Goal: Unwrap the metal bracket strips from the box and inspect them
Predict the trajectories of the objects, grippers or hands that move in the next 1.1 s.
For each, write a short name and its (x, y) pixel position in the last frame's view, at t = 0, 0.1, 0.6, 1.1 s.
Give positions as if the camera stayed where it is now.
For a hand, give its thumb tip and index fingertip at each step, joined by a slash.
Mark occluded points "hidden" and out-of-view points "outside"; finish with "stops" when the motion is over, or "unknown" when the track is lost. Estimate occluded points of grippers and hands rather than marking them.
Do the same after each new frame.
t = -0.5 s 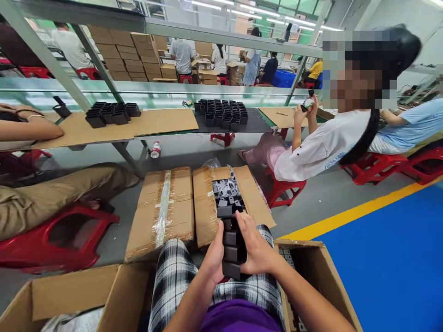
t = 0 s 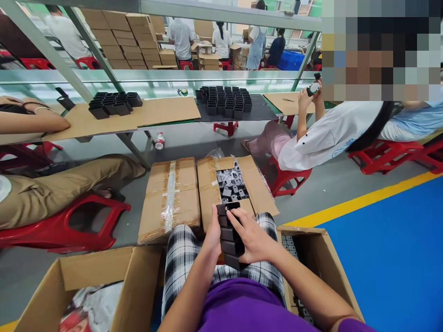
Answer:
stack of black plastic housings: (229, 236) (229, 236) (226, 232) (225, 226)
right hand: (235, 257)/(226, 213) (235, 256)/(224, 214) (225, 256)/(220, 211) (225, 253)/(219, 210)

